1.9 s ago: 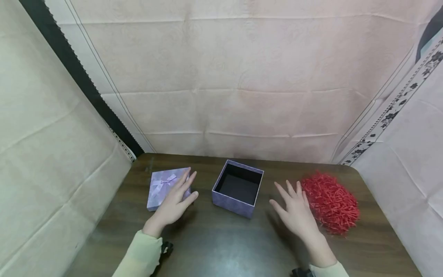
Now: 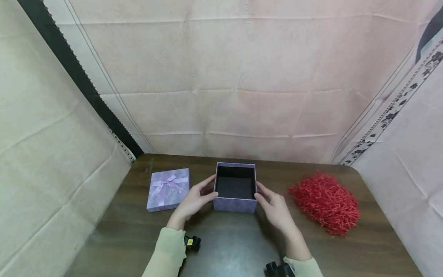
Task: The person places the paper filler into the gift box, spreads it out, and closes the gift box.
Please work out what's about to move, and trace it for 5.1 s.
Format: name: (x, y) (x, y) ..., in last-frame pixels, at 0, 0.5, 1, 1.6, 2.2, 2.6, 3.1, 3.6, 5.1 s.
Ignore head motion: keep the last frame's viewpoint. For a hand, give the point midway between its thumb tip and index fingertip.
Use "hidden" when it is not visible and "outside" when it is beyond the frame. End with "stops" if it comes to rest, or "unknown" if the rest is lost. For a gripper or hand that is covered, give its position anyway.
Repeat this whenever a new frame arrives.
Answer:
clump of red shredded paper: hidden hidden (327, 195) (333, 190) (341, 181) (338, 173) (328, 165) (317, 157) (244, 170)
right hand: (254, 188) (300, 182) (318, 197) (333, 190) (345, 180) (342, 173) (333, 166) (321, 157) (249, 168)

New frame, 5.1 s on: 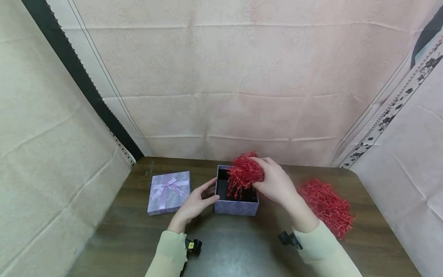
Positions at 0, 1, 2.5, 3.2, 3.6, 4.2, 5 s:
clump of red shredded paper: (246, 172) (229, 183) (227, 187) (236, 187) stops
right hand: (250, 170) (224, 184) (224, 192) (242, 184) (257, 193) (257, 198) (258, 199)

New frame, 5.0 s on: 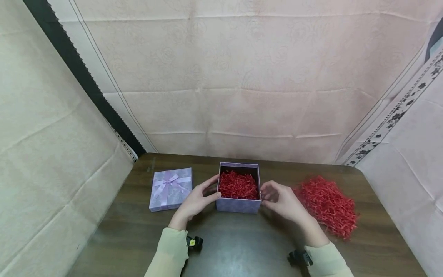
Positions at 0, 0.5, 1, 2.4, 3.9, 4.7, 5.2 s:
right hand: (260, 197) (262, 194) (260, 195) (263, 195) (250, 167) (316, 205) (316, 206)

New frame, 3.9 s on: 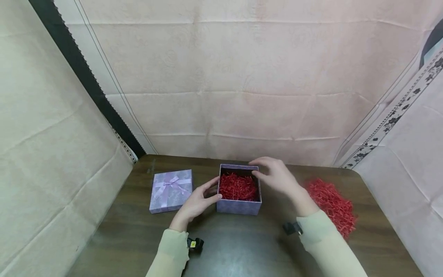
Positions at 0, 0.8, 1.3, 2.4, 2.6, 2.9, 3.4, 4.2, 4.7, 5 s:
clump of red shredded paper: (330, 205) (322, 206) (319, 206) (322, 202) (323, 197) (320, 190) (298, 183) (256, 174) (242, 182) (235, 186)
right hand: (250, 169) (315, 207) (315, 208) (320, 196) (320, 191) (316, 184) (295, 178) (258, 167) (241, 176) (234, 182)

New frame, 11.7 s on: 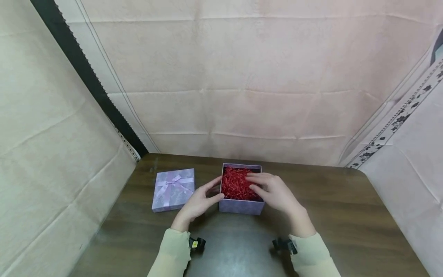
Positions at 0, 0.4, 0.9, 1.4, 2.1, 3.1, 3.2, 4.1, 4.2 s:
left hand: (222, 185) (211, 179) (159, 176) (157, 189) (159, 192) (161, 189) (160, 190) (155, 184) (154, 183)
right hand: (246, 183) (256, 182) (255, 187) (255, 188) (252, 186) (253, 182) stops

